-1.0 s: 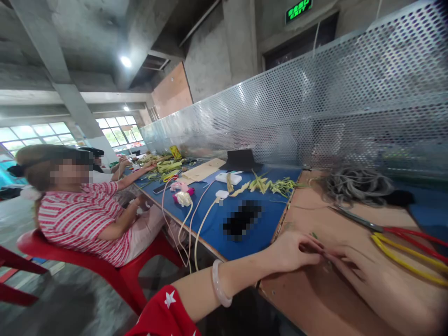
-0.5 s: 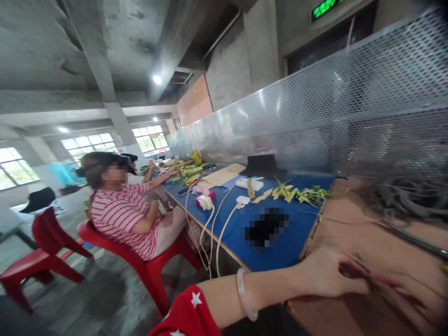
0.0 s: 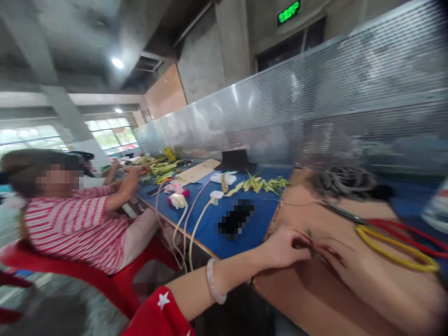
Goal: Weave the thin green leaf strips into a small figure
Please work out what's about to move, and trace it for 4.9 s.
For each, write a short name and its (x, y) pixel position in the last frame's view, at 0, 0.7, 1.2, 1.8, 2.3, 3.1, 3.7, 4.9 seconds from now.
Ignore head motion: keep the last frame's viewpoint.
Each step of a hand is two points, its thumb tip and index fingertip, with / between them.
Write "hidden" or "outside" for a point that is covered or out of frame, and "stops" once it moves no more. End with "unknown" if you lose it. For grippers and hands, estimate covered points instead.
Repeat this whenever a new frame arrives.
left hand: (314, 255)/(319, 253) (314, 248)/(317, 248) (311, 242)/(312, 240) (308, 247)/(313, 244) (311, 247)/(313, 246) (315, 246)/(318, 247) (314, 245)/(318, 247) (317, 244)/(317, 248)
right hand: (318, 249)/(314, 249) (320, 241)/(314, 246) (322, 241)/(317, 246) (323, 243)/(315, 246) (324, 243)/(315, 247) (323, 241)/(315, 245) (323, 240)/(315, 243) (329, 241)/(325, 245)

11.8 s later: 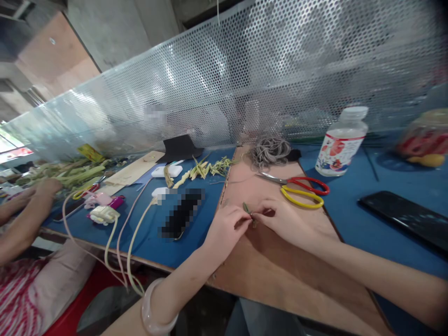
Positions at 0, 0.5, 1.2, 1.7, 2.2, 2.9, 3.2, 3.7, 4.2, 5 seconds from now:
small green woven leaf figure: (251, 216) (250, 217) (250, 215) (250, 214) (249, 215) (250, 217) (249, 221) (247, 223) stops
left hand: (250, 220)/(253, 222) (245, 221)/(246, 222) (247, 222)/(248, 223) (247, 222)/(248, 224) (243, 223)/(246, 222) (248, 223)/(249, 222) (244, 223)/(248, 225) (242, 221)/(245, 222) stops

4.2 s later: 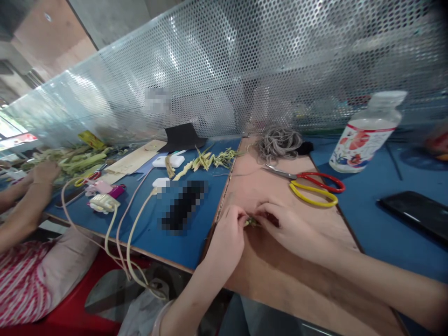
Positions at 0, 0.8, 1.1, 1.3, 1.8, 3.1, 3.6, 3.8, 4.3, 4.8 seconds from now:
left hand: (244, 217)/(248, 219) (245, 219)/(247, 217) (244, 219)/(245, 215) (244, 218)/(246, 216) (243, 217)/(245, 215) (247, 223)/(253, 221) stops
right hand: (260, 215)/(256, 222) (261, 216)/(256, 221) (261, 220)/(254, 223) (262, 219)/(255, 221) (262, 216)/(256, 218) (262, 225)/(257, 224) (263, 224)/(257, 227) (261, 225)/(256, 227) (261, 225)/(256, 228) (259, 220)/(256, 222)

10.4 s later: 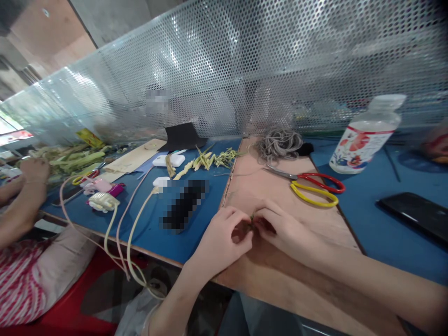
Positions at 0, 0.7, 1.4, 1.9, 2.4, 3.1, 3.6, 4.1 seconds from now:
left hand: (248, 233)/(253, 227) (242, 226)/(249, 229) (241, 229)/(248, 229) (239, 231)/(247, 232) (236, 234)/(241, 233) (249, 234)/(253, 225) (247, 231)/(253, 226) (246, 229)/(254, 226)
right hand: (260, 225)/(256, 228) (259, 226)/(249, 224) (259, 229)/(256, 235) (261, 232)/(266, 239) (263, 227)/(268, 237) (263, 222)/(258, 224) (263, 233)/(252, 225) (261, 224)/(252, 225)

